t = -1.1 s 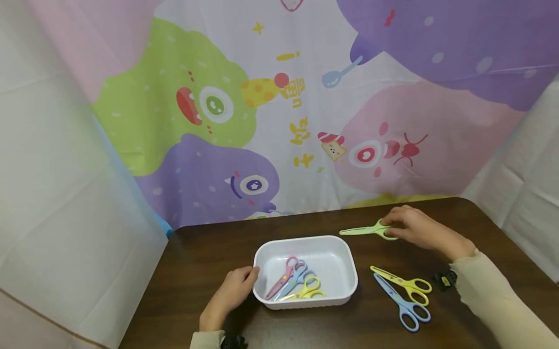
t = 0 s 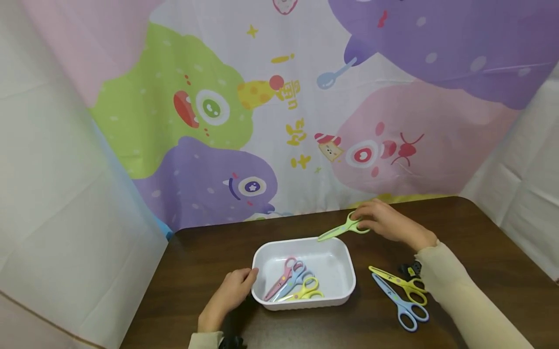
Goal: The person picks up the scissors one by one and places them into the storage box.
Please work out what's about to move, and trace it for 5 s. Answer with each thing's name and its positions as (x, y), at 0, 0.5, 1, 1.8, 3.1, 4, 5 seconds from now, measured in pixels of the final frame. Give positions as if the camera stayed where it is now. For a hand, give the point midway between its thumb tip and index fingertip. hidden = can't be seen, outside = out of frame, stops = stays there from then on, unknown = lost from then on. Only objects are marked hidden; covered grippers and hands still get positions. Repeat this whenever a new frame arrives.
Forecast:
green scissors: (345, 228) (331, 231) (319, 233) (303, 243) (286, 263) (280, 271) (281, 275)
right hand: (348, 221) (334, 224) (323, 225) (308, 233) (291, 250) (283, 257) (282, 260)

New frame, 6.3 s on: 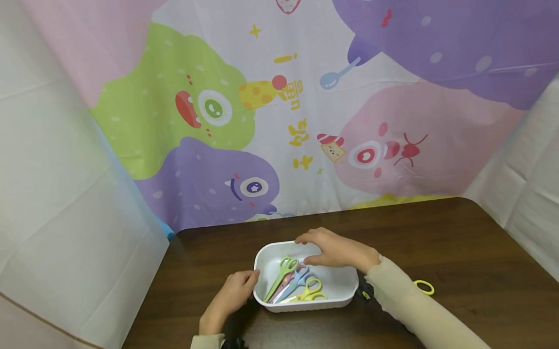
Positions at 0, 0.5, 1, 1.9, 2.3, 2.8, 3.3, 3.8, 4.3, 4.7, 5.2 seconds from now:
yellow scissors: (418, 285) (418, 285) (418, 285) (418, 285) (418, 285) (418, 285) (405, 283) (399, 272) (394, 269) (390, 266) (389, 258)
right hand: (296, 249) (312, 243) (330, 240) (366, 246) (383, 253) (399, 268) (406, 282) (404, 275) (397, 268) (393, 262) (392, 255)

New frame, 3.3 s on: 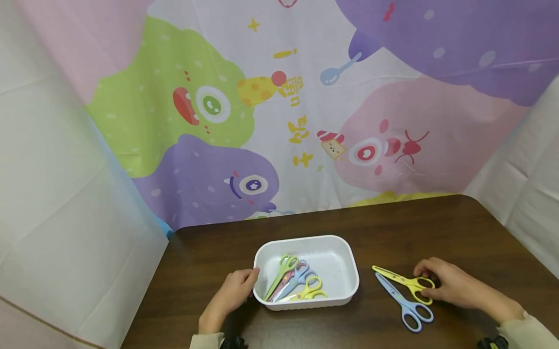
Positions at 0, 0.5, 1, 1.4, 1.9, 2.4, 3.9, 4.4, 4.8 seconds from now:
yellow scissors: (406, 282) (400, 271) (395, 268) (392, 264) (391, 256) (390, 246) (347, 228) (333, 233) (320, 240)
right hand: (407, 280) (405, 272) (397, 266) (393, 260) (393, 253) (392, 244) (352, 226) (338, 229) (327, 234)

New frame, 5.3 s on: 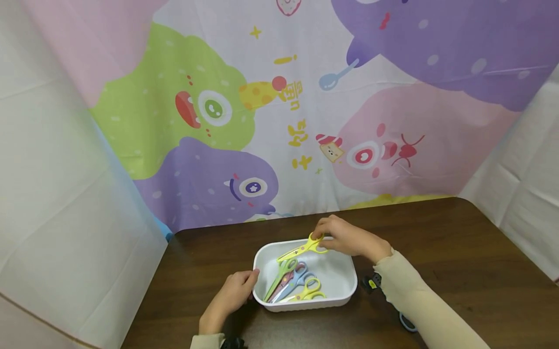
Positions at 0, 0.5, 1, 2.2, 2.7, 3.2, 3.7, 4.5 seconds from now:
yellow scissors: (305, 248) (297, 258) (291, 265) (292, 275) stops
right hand: (310, 241) (302, 249) (296, 253) (295, 263) (298, 264) (299, 260) (303, 251) (314, 246)

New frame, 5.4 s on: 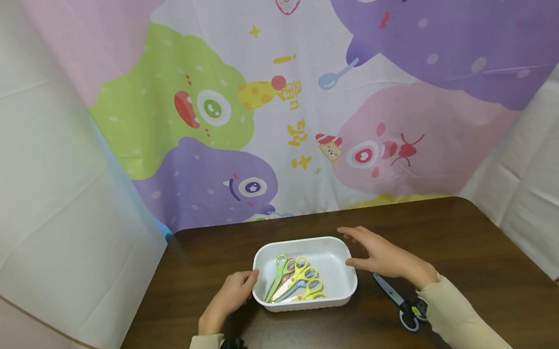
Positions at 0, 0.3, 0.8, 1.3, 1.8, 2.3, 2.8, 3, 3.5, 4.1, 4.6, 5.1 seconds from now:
blue scissors: (401, 302) (401, 302) (401, 302) (401, 302) (402, 301) (398, 284) (395, 278) (395, 277) (395, 277) (391, 268) stops
right hand: (336, 242) (345, 248) (357, 263) (372, 278) (381, 289) (381, 277) (376, 269) (378, 268) (393, 274) (390, 265) (388, 262) (388, 259)

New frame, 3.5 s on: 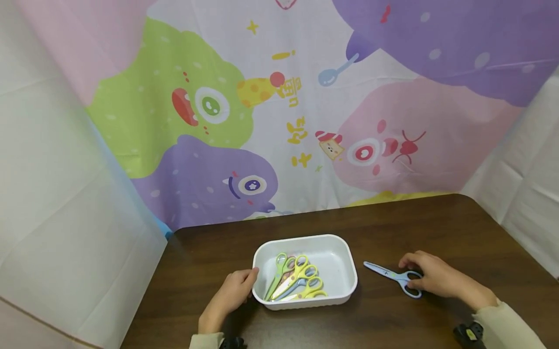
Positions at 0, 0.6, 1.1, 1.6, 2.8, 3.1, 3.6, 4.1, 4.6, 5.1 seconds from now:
blue scissors: (396, 276) (391, 267) (389, 265) (390, 266) (380, 233) (372, 230) (360, 229) (348, 230) (337, 237) (326, 239)
right hand: (394, 272) (391, 264) (389, 261) (389, 257) (381, 228) (374, 226) (363, 224) (352, 225) (342, 231) (332, 230)

